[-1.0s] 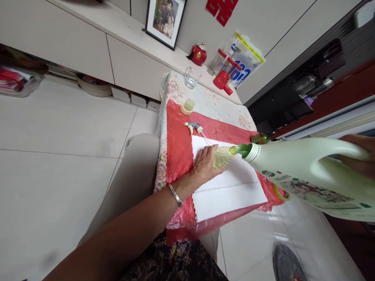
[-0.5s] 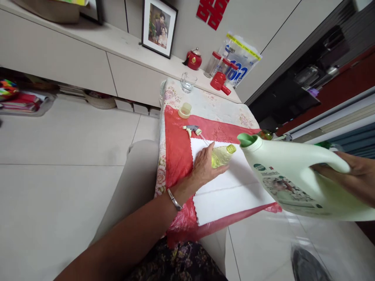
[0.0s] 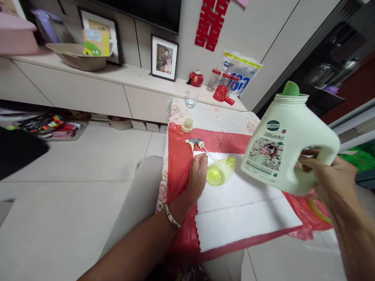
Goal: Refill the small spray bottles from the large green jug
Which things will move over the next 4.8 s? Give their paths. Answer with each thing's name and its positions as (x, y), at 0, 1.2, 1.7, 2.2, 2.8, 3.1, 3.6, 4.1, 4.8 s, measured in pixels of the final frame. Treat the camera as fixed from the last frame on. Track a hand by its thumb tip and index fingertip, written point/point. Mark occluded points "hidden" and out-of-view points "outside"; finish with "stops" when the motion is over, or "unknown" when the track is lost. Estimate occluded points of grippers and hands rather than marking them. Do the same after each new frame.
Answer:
large pale green detergent jug: (285, 144) (265, 140) (270, 154) (274, 154) stops
grey trigger spray head with tube: (195, 144) (195, 144) (195, 144) (197, 143) (190, 132) (192, 102) (224, 98) (247, 116) (238, 157)
left hand: (204, 158)/(208, 155) (207, 160)/(209, 158) (210, 161)/(209, 156) (196, 142)/(197, 137) (187, 133)/(189, 128) (188, 107)/(193, 95) (224, 102)/(232, 83) (253, 113)/(263, 98) (228, 157)/(254, 148)
right hand: (298, 157)/(303, 153) (271, 141)/(267, 141) (265, 167)/(270, 160) (293, 180)/(296, 172) (293, 181)/(296, 173) (295, 181)/(298, 174) (297, 182)/(299, 175) (307, 187)/(308, 176) (270, 198)/(259, 181)

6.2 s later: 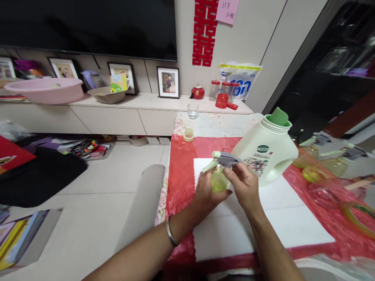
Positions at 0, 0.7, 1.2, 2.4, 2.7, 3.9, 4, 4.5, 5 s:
left hand: (228, 188)/(217, 166) (222, 186)/(217, 167) (222, 186)/(217, 166) (222, 186)/(220, 166) (221, 185)/(220, 167) (221, 186)/(217, 167) (221, 186)/(217, 168) (222, 187)/(218, 167) (227, 190)/(208, 164)
right hand: (225, 168)/(224, 167) (225, 171)/(220, 168) (224, 172)/(221, 163) (224, 173)/(219, 167) (221, 173)/(221, 166) (222, 175)/(217, 167) (221, 175)/(218, 167) (221, 174)/(217, 167) (214, 182)/(216, 171)

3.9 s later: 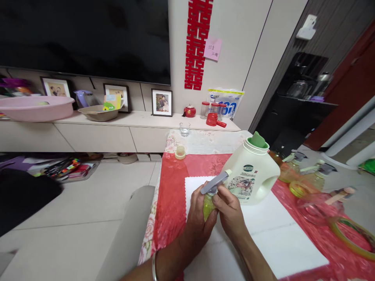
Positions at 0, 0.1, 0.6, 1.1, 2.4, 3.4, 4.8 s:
small yellow spray bottle: (209, 205) (209, 205) (209, 204) (210, 202) (292, 212) (288, 192) (287, 191)
grey trigger spray head with tube: (214, 183) (215, 183) (214, 183) (218, 181) (333, 195) (310, 177) (310, 175)
left hand: (213, 208)/(208, 188) (213, 208)/(208, 188) (213, 209)/(208, 188) (219, 212)/(199, 184) (225, 225)/(232, 207) (222, 224)/(232, 214) (190, 225)/(198, 217)
right hand: (212, 196)/(208, 187) (211, 197)/(209, 187) (211, 195)/(208, 187) (205, 204)/(207, 191) (294, 216)/(301, 195) (282, 189)/(292, 192) (225, 220)/(224, 215)

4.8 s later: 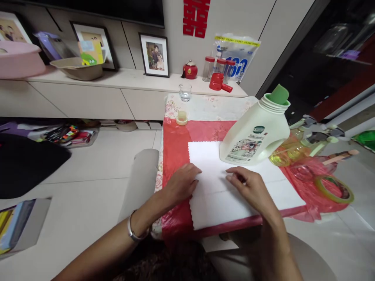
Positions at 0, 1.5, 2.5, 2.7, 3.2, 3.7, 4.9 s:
left hand: (193, 181)/(201, 176) (201, 183)/(206, 167) (203, 175)/(215, 152) (202, 175)/(215, 151) (202, 173)/(214, 150) (200, 174)/(214, 150) (244, 159)/(224, 118)
right hand: (226, 177)/(225, 174) (232, 175)/(229, 172) (236, 174)/(255, 158) (237, 175)/(255, 160) (237, 174)/(253, 156) (238, 173)/(252, 155) (265, 167)/(275, 151)

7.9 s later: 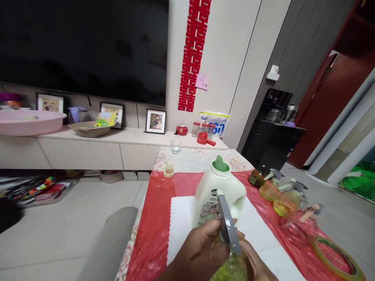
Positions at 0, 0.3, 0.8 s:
small yellow spray bottle: (229, 265) (221, 263) (215, 244)
grey trigger spray head with tube: (228, 222) (220, 218) (202, 198)
left hand: (232, 245)/(240, 231) (230, 249)/(221, 226) (219, 214)/(203, 205)
right hand: outside/(219, 230) outside/(215, 226) (215, 273)/(214, 214)

